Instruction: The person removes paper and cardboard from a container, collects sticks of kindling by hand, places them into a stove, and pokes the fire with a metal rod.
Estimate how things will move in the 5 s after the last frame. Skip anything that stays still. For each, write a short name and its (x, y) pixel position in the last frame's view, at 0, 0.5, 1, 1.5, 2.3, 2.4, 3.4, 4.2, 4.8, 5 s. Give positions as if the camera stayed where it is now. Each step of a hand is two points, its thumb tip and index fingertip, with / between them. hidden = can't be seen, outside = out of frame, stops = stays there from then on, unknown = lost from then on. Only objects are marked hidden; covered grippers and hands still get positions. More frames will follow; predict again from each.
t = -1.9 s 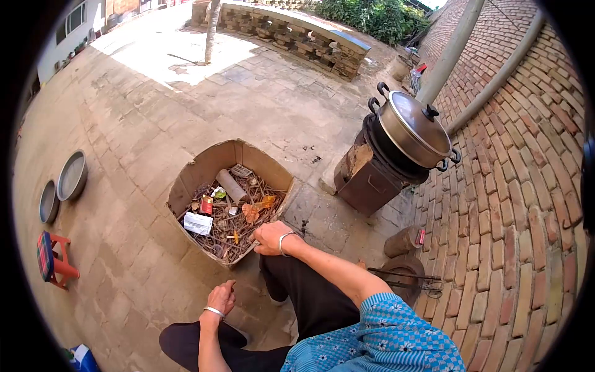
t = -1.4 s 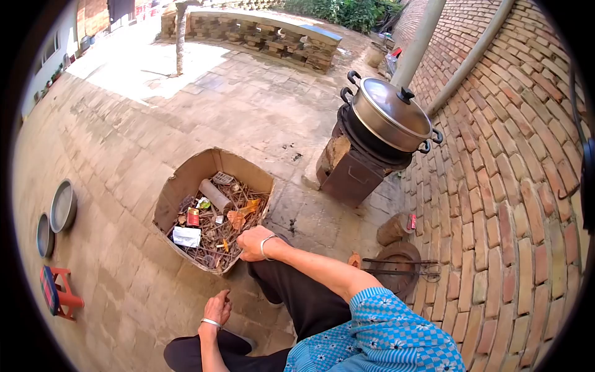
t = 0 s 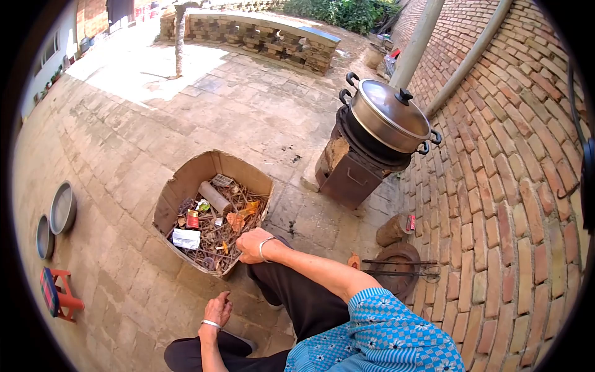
right hand: (246, 256)/(252, 250) (244, 256)/(250, 249) (241, 258)/(237, 249) (241, 257)/(240, 248) (245, 256)/(249, 248) (245, 257)/(250, 249) (244, 257)/(246, 248) (244, 257)/(251, 249) (244, 254)/(248, 248) (241, 254)/(242, 247)

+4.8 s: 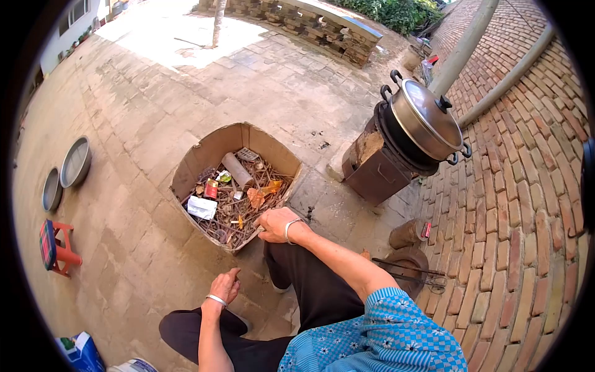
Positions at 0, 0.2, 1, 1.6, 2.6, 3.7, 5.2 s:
right hand: (265, 232)/(270, 226) (263, 232)/(264, 224) (260, 233)/(269, 226) (265, 231)/(270, 225) (268, 233)/(271, 227) (266, 234)/(268, 227) (245, 207)/(249, 206)

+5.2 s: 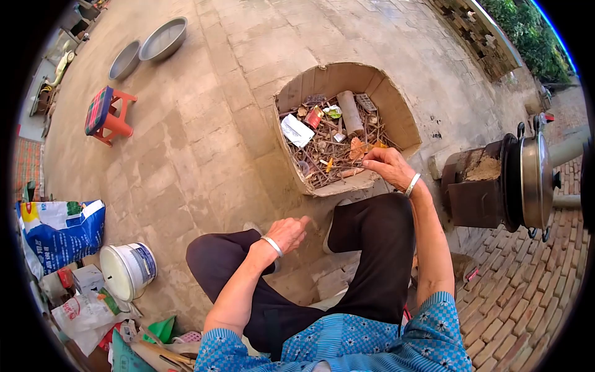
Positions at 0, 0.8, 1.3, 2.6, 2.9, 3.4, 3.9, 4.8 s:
handful of twigs and corn cob: hidden hidden hidden hidden hidden (309, 174) (318, 176) (363, 157)
right hand: (368, 164)/(370, 165) (310, 163)/(311, 158) (318, 156)/(323, 158) (294, 157)/(320, 150) (294, 159)/(322, 148) (304, 155)/(315, 155) (312, 154)/(321, 151) (358, 132)/(359, 132)

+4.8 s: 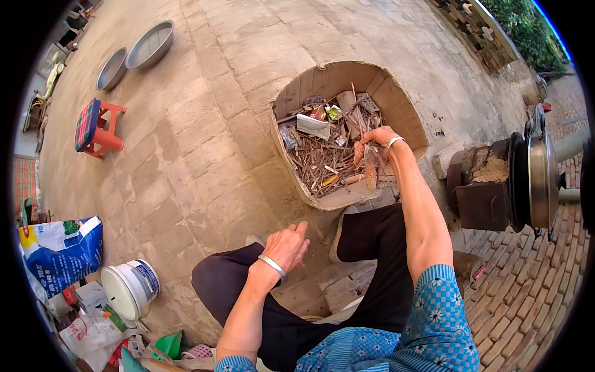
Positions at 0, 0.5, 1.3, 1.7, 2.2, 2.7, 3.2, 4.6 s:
white paper packet: (313, 126) (313, 126) (313, 126) (300, 116) (310, 116) (306, 112) (289, 122) (481, 150)
small red carton: (319, 113) (319, 113) (319, 113) (319, 113) hidden hidden hidden (371, 130)
clear plastic wrapper: (289, 138) (289, 138) (289, 138) (289, 138) (289, 138) (289, 138) hidden (326, 134)
handful of twigs and corn cob: (370, 165) (374, 162) (352, 161) stops
left hand: (307, 242)/(305, 224) (307, 242)/(306, 225) (307, 245)/(306, 226) (302, 252)/(302, 231) (297, 247)/(296, 224) (297, 250)/(296, 225) (297, 249)/(296, 224) (307, 178)/(299, 159)
right hand: (364, 139)/(365, 138) (374, 136)/(376, 136) (365, 120)/(367, 115) (311, 130)/(312, 117) (320, 115)/(318, 113) (321, 115)/(315, 110) (292, 134)/(296, 132) (385, 142)/(369, 125)

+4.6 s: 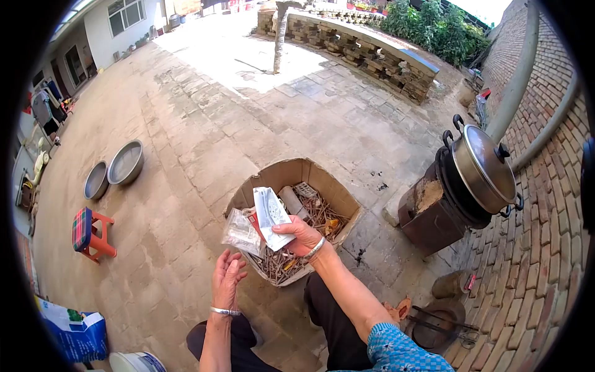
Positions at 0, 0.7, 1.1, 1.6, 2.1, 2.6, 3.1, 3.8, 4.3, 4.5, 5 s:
white paper packet: (272, 219) (250, 222) (240, 235) (250, 221) (251, 218) (216, 240) (218, 247) (230, 250) (244, 241) (242, 245) (236, 244)
small red carton: (256, 223) (241, 230) (228, 243) (230, 254) (216, 258) (232, 261) (230, 265) (233, 263) (238, 263) (238, 259) (240, 254)
clear plastic wrapper: (241, 232) (229, 248) (220, 245) (212, 255) hidden hidden hidden (231, 277) (220, 249) (220, 242) (229, 236)
left hand: (235, 259)/(234, 250) (225, 251)/(230, 244) (227, 247)/(233, 241) (214, 248)/(219, 246) (209, 252)/(214, 253) (220, 254)/(216, 249) (220, 256)/(226, 252) (221, 257)/(229, 255) (230, 260)/(214, 241) (228, 256)/(223, 242) (229, 253)/(223, 247)
right hand: (275, 226)/(267, 218) (258, 229)/(254, 222) (249, 240)/(245, 235) (262, 223)/(254, 226) (261, 228)/(257, 225) (251, 250)/(224, 231) (236, 270)/(226, 257) (237, 257)/(243, 257) (261, 241)/(253, 226) (252, 249)/(241, 244) (245, 261)/(246, 243)

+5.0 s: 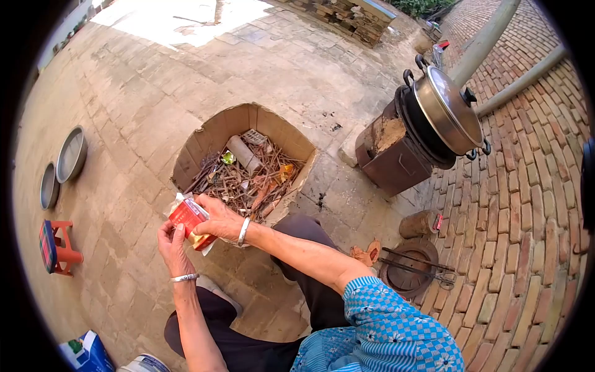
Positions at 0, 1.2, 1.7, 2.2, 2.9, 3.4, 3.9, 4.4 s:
white paper packet: (186, 212) (167, 236) (166, 239) (166, 241) (173, 245) (188, 244) (191, 242) (196, 241)
small red carton: (193, 223) (175, 233) (170, 238) (165, 243) (172, 244) (191, 242) (192, 241) (199, 239)
clear plastic wrapper: (178, 205) (158, 222) (152, 226) (146, 229) (156, 228) (179, 225) (180, 224) (185, 224)
left hand: (181, 224)/(174, 219) (173, 243)/(168, 229) unknown

